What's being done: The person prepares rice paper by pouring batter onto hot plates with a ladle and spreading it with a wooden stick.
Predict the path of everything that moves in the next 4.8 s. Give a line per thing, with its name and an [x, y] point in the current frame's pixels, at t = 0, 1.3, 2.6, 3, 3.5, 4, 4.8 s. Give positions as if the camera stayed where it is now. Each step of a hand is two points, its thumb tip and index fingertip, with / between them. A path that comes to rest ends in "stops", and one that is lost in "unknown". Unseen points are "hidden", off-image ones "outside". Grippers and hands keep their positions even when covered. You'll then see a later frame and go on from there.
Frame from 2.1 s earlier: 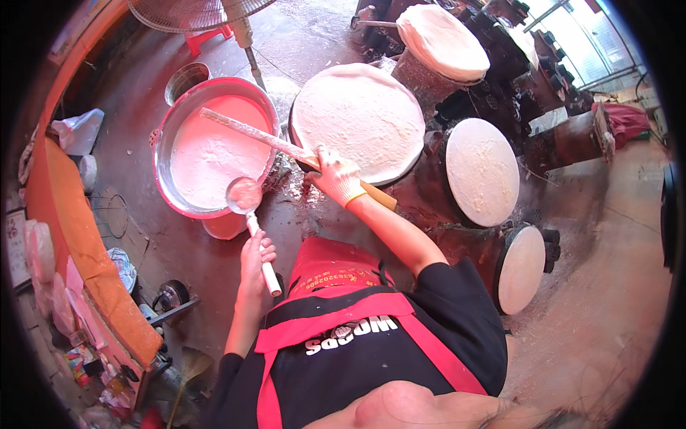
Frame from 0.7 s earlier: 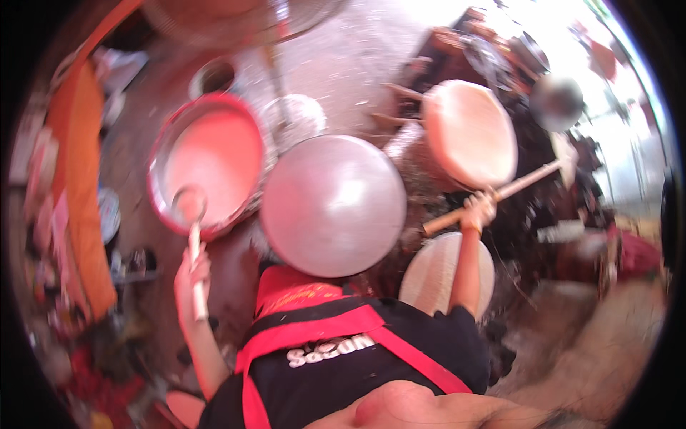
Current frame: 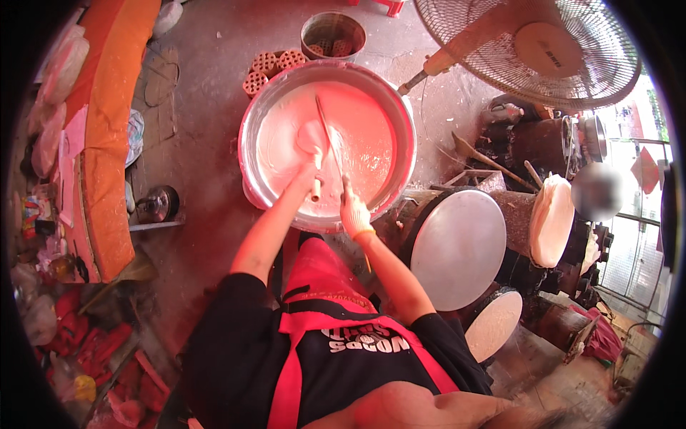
metal ladle with pale handle: [315, 159] [471, 194] [516, 260] [385, 250] [357, 264] [351, 281] [327, 325]
long flat wooden stick: [337, 159] [479, 242] [440, 304] [446, 278] [445, 282] [450, 278] [476, 280]
left hand: [313, 163]/[314, 166] [458, 203]/[447, 194] [513, 260]/[502, 266] [383, 271]/[384, 265] [342, 257]/[343, 285] [345, 284]/[356, 295] [314, 324]/[335, 323]
right hand: [344, 197]/[350, 174] [444, 306]/[463, 291] [435, 309]/[441, 303] [443, 291]/[449, 282] [448, 287]/[453, 276] [456, 280]/[458, 267] [475, 281]/[473, 269]

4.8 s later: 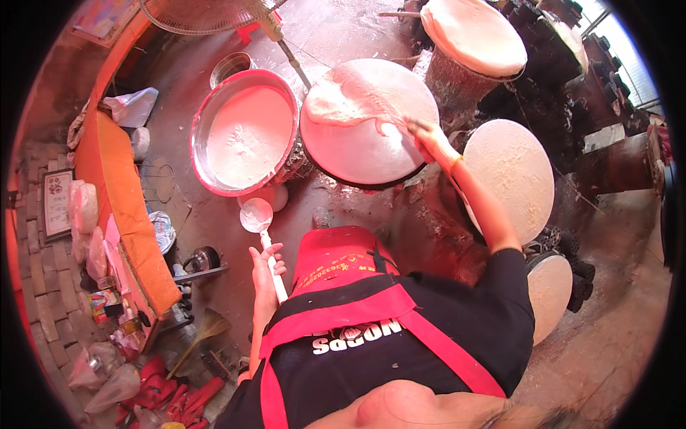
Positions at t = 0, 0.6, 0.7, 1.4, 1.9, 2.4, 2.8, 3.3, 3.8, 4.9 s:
metal ladle with pale handle: [267, 247] [265, 207] [260, 203] [207, 237] [223, 224] [251, 224] [274, 223] [283, 204] [286, 202] [263, 184]
long flat wooden stick: [413, 134] [379, 180] [380, 206] [317, 134] [328, 172] [360, 186] [410, 179] [381, 196] [407, 188] [376, 210]
left hand: [249, 246]/[279, 245] [257, 204]/[276, 214] [252, 201]/[270, 213] [205, 237]/[218, 242] [220, 225]/[234, 233] [250, 224]/[264, 232] [273, 226]/[288, 231] [280, 210]/[290, 213] [283, 205]/[290, 213] [268, 187]/[264, 191]
right hand: [408, 133]/[401, 126] [403, 219]/[401, 207] [398, 245]/[399, 232] [314, 135]/[315, 134] [329, 167]/[324, 171] [356, 195]/[354, 194] [407, 192]/[410, 182] [381, 195]/[389, 184] [404, 187]/[408, 178] [357, 228]/[368, 219]

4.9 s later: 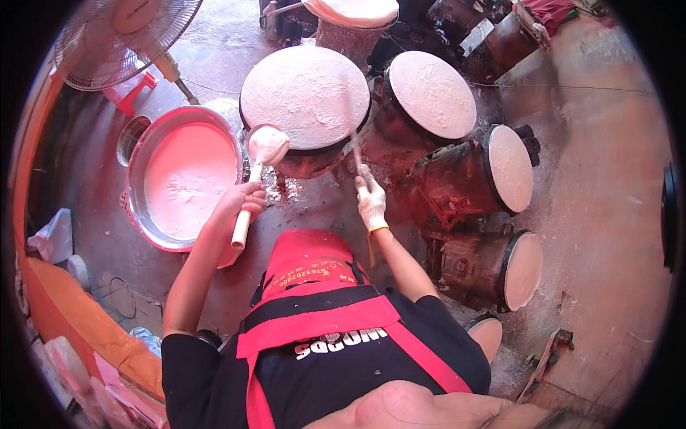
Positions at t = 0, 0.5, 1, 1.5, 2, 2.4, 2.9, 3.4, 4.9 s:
metal ladle with pale handle: [254, 180] [238, 181] [383, 198] [516, 227] [537, 240] [545, 267] [547, 297] [552, 286] [523, 221]
long flat wooden stick: [357, 163] [359, 173] [460, 235] [518, 244] [552, 363] outside outside [529, 334] [505, 299]
round rice paper sheet: [523, 270] [523, 270] [523, 270] [524, 275] [545, 328] outside [416, 427] [433, 428] [433, 428]
left hand: [260, 181]/[259, 186] [244, 185]/[242, 189] [373, 191]/[383, 206] [513, 219]/[517, 234] [538, 235]/[535, 244] [550, 261]/[545, 273] [556, 290]/[547, 300] [550, 290]/[552, 286] [519, 227]/[513, 226]
right hand: [351, 187]/[353, 175] [371, 210]/[376, 197] [454, 250]/[456, 250] [507, 255]/[512, 259] [550, 356]/[549, 357] outside outside [499, 360]/[510, 357] [504, 297]/[503, 297]

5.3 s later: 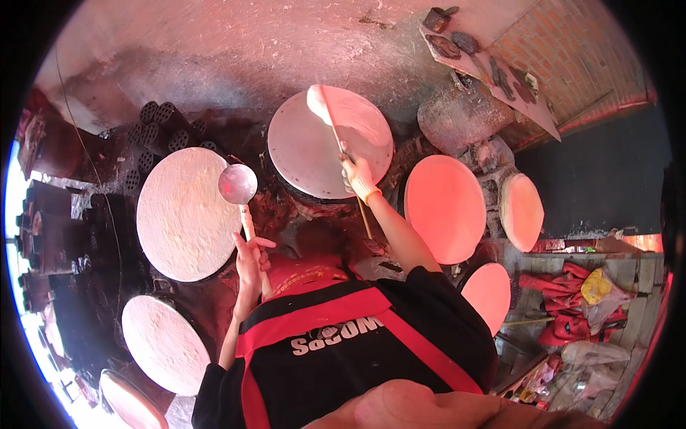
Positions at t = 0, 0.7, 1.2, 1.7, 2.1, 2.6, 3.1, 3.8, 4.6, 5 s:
metal ladle with pale handle: [248, 223] [270, 245] [293, 266] [296, 258] [258, 264] [208, 319] [228, 306] [275, 284] [290, 260] [288, 257]
long flat wooden stick: [345, 159] [345, 166] [359, 152] [382, 156] [366, 210] [275, 179] [286, 197] [351, 216] [372, 196] [366, 201]
left hand: [237, 233]/[269, 246] [271, 248]/[293, 248] [293, 277]/[313, 271] [290, 262]/[313, 260] [251, 271]/[275, 273] [209, 329]/[229, 325] [232, 319]/[248, 317] [277, 294]/[293, 292] [293, 273]/[300, 265] [293, 269]/[297, 265]
right hand: [345, 159]/[341, 155] [365, 174]/[357, 171] [382, 160]/[370, 154] [396, 182]/[387, 172] [381, 244]/[372, 235] [271, 181]/[275, 173] [288, 204]/[294, 191] [355, 233]/[352, 224] [368, 185]/[368, 172] [359, 197]/[358, 186]

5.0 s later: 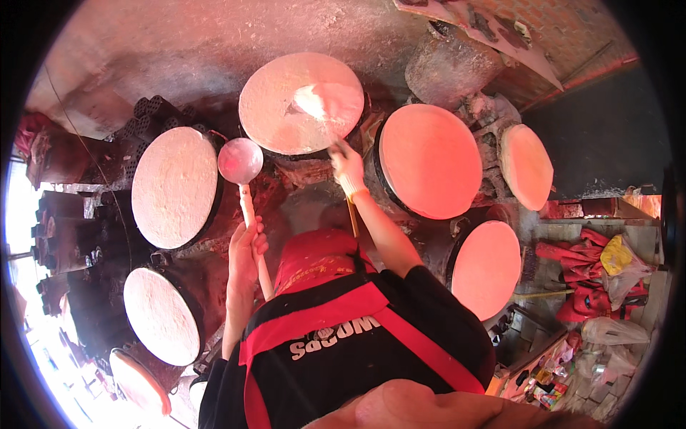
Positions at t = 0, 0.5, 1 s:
metal ladle with pale handle: [249, 209] [246, 210] [250, 171]
long flat wooden stick: [341, 156] [336, 151] [330, 170]
left hand: [253, 221]/[260, 218] [251, 217]/[256, 220] [257, 173]/[256, 179]
right hand: [333, 152]/[332, 142] [338, 157]/[341, 148] [342, 194]/[342, 179]

